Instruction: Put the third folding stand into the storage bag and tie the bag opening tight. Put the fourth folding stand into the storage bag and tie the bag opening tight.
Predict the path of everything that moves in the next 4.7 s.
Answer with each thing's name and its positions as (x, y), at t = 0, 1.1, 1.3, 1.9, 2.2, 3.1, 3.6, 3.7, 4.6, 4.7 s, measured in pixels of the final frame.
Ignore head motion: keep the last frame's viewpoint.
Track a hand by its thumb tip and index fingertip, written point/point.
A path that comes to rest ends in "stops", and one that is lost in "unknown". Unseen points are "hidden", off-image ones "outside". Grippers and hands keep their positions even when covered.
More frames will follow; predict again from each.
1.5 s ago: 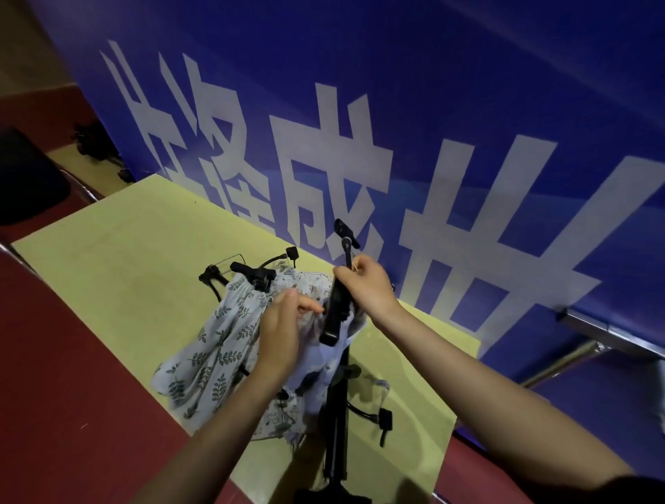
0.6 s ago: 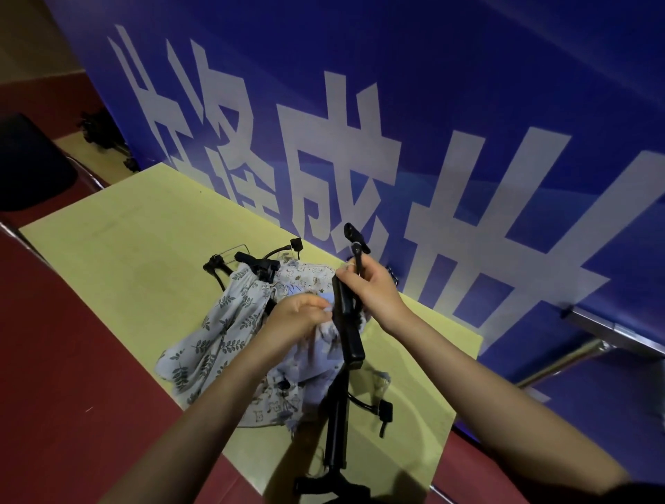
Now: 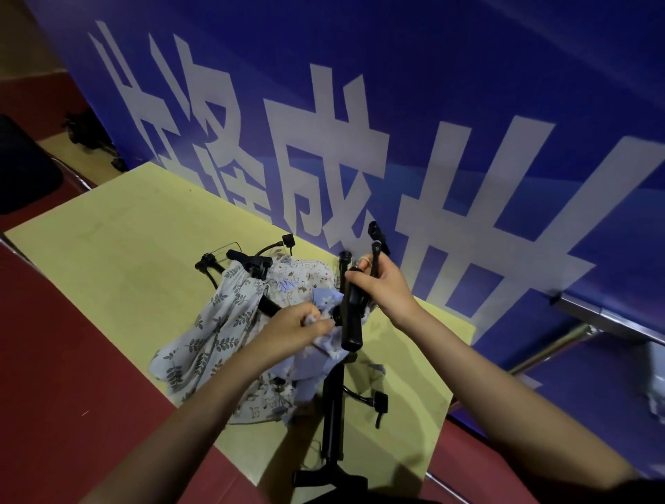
black folding stand (pump) with blue bag: (352, 310) (321, 284) (296, 270) (252, 238) (218, 225) (276, 238) (298, 269) (280, 250) stops
light blue floral drawstring bag: (317, 353) (295, 339) (293, 326) (262, 292) (227, 269) (248, 305) (258, 312) (264, 311) (259, 294) (260, 295)
cream cartoon-print drawstring bag: (268, 395) (268, 395) (268, 395) (268, 395) (268, 395) (268, 395) (268, 395) (268, 395) (266, 326) (265, 320)
left hand: (331, 322)/(316, 335) (253, 232)/(264, 229) (249, 225)/(257, 214) (215, 197)/(214, 174) (173, 182)/(146, 151) (257, 207)/(260, 215) (273, 256)/(252, 239) (271, 290)/(246, 273) (244, 303)/(230, 300) (242, 307)/(228, 301)
right hand: (346, 271)/(362, 268) (312, 241)/(319, 249) (309, 218)/(305, 230) (259, 178)/(262, 187) (219, 159)/(220, 167) (286, 223)/(284, 223) (305, 247)/(304, 249) (312, 263)/(307, 267) (308, 314)/(316, 322) (304, 310)/(318, 318)

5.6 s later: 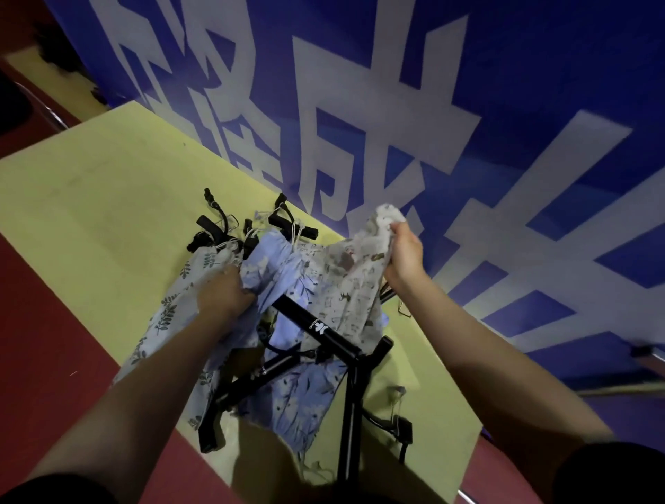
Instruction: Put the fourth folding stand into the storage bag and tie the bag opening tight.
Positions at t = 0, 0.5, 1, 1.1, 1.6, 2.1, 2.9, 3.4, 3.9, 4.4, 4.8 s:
light blue floral drawstring bag: (265, 275) (276, 278) (245, 299) stops
cream cartoon-print drawstring bag: (351, 286) (384, 259) (404, 294) (427, 336) (465, 401) (409, 412) (389, 403) (320, 414) (313, 396) (294, 386) (302, 391)
black folding stand (pump) with T-handle: (352, 405) (352, 405) (352, 405) (352, 405) (352, 405) (352, 405) (352, 405) (352, 405) (352, 405) (352, 405) (398, 374)
black folding stand (pump) with T-handle: (291, 361) (291, 361) (291, 361) (291, 361) (291, 361) (291, 361) (291, 361) (291, 361) (291, 361) (319, 313) (333, 325)
left hand: (248, 290)/(233, 284) (265, 279)/(253, 272) (309, 248)/(361, 275) (340, 237)/(395, 269) (408, 299)/(434, 298) (375, 335)/(396, 358) (338, 367)/(348, 372) (285, 325)/(284, 349) (303, 330)/(300, 340) (289, 312)/(275, 295) (301, 314)/(282, 298)
right hand: (388, 231)/(382, 233) (403, 158)/(392, 159) (457, 167)/(440, 159) (451, 231)/(444, 221) (463, 315)/(441, 327) (409, 354)/(409, 346) (389, 372)/(390, 381) (399, 315)/(401, 332) (345, 300)/(350, 308) (330, 285)/(333, 289) (352, 295)/(358, 303)

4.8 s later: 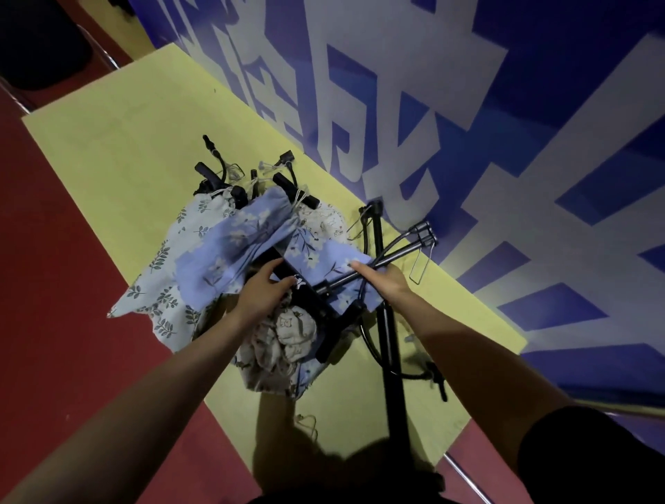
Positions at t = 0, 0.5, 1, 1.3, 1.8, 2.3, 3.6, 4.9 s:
cream cartoon-print drawstring bag: (275, 348) (266, 294) (266, 294) (266, 294) (266, 294) (266, 294) (299, 305) (331, 354)
black folding stand (pump) with T-handle: (324, 289) (333, 293) (359, 283) (358, 287) (357, 292) (360, 311) (256, 447) (256, 447)
left hand: (295, 274)/(282, 255) (336, 257)/(337, 257) (357, 274)/(352, 275) (355, 279)/(338, 290) (351, 290)/(342, 294) (356, 308)/(359, 303) (332, 254)/(314, 265) (318, 274)/(321, 290)
right hand: (353, 262)/(360, 271) (384, 282)/(382, 289) (393, 274)/(382, 283) (395, 275)/(386, 283) (396, 282)/(394, 294) (388, 270)/(389, 279) (367, 276)/(376, 276) (359, 322)/(363, 333)

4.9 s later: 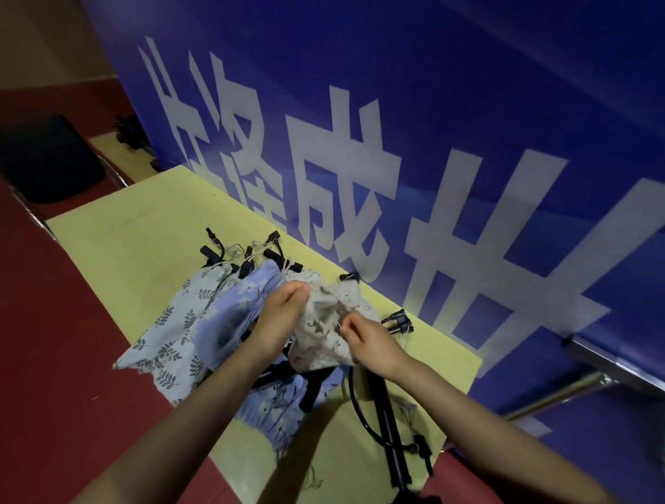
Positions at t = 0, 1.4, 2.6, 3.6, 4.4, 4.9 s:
cream cartoon-print drawstring bag: (322, 327) (332, 324) (322, 340) (284, 310) (290, 310) (261, 303)
left hand: (309, 283)/(311, 299) (306, 294)/(311, 279) (305, 286)/(322, 283) (258, 263)/(277, 273) (276, 266)/(272, 292) (230, 262)/(241, 276)
right hand: (340, 325)/(344, 333) (361, 306)/(374, 329) (351, 311)/(356, 326) (364, 343)/(380, 367) (373, 323)/(372, 342) (364, 328)/(368, 336)

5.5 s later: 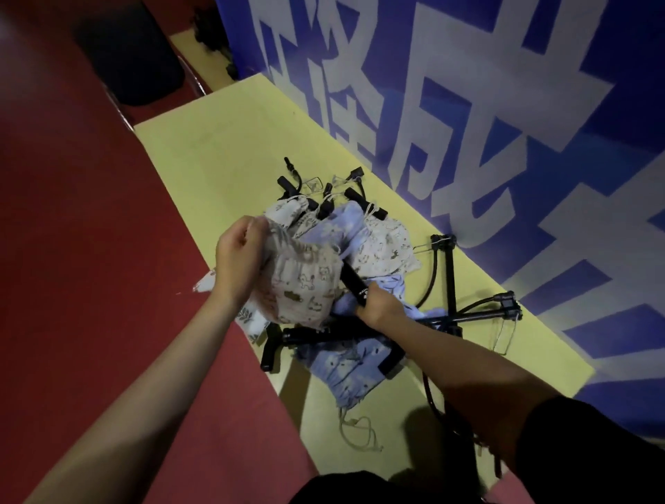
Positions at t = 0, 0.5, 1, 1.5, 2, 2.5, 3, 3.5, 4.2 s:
light blue floral drawstring bag: (335, 229) (350, 224) (353, 201) (345, 200) (365, 225) (493, 334) stops
cream cartoon-print drawstring bag: (296, 281) (330, 295) (319, 269) (316, 256) (325, 274) (357, 261) (350, 226) (390, 253) (407, 257)
black folding stand (pump) with T-handle: (353, 283) (389, 258) (417, 263) (453, 292) (535, 284) (522, 265) (527, 267) (563, 289) (583, 259)
left hand: (261, 218)/(265, 241) (354, 241)/(309, 207) (339, 210)/(310, 217) (320, 196)/(294, 207) (327, 218)/(304, 213) (359, 178)/(363, 177) (363, 119)/(355, 129) (421, 141)/(410, 172) (398, 159)/(391, 139)
right hand: (355, 305)/(366, 293) (403, 283)/(413, 269) (437, 296)/(452, 285) (481, 323)/(492, 306) (557, 339)/(575, 319) (517, 327)/(528, 321) (534, 321)/(542, 314) (515, 305)/(519, 307) (522, 239)/(504, 256)

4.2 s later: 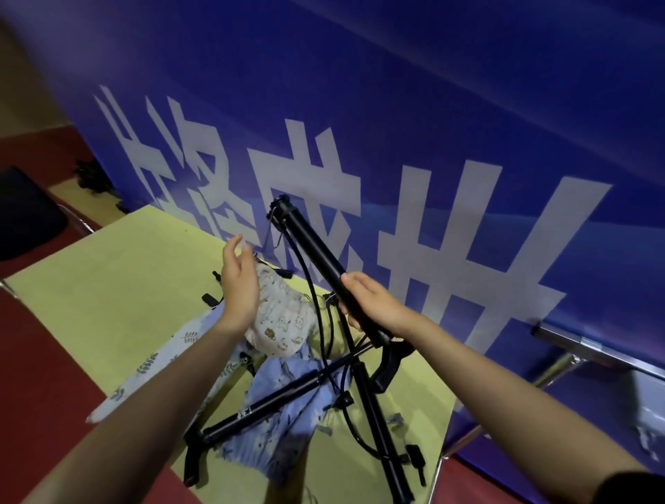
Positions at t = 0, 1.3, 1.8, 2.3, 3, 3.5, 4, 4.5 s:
cream cartoon-print drawstring bag: (279, 312) (257, 319) (250, 327) (256, 335) (258, 351) (267, 352) (277, 351) (272, 362)
black folding stand (pump) with T-handle: (330, 270) (255, 249) (246, 254) (213, 244) (217, 274) (231, 274) (231, 275) (249, 278)
left hand: (246, 244)/(242, 233) (225, 212)/(230, 224) (203, 227)/(219, 228) (240, 239)/(244, 248) (228, 252)/(237, 257) (243, 259)/(252, 261) (253, 264)/(262, 276) (276, 271)/(280, 279)
right hand: (340, 274)/(339, 288) (343, 286)/(342, 283) (332, 264)/(326, 290) (315, 301)/(302, 310) (308, 294)/(336, 299) (326, 292)/(356, 302) (330, 297)/(334, 311) (329, 293)/(340, 266)

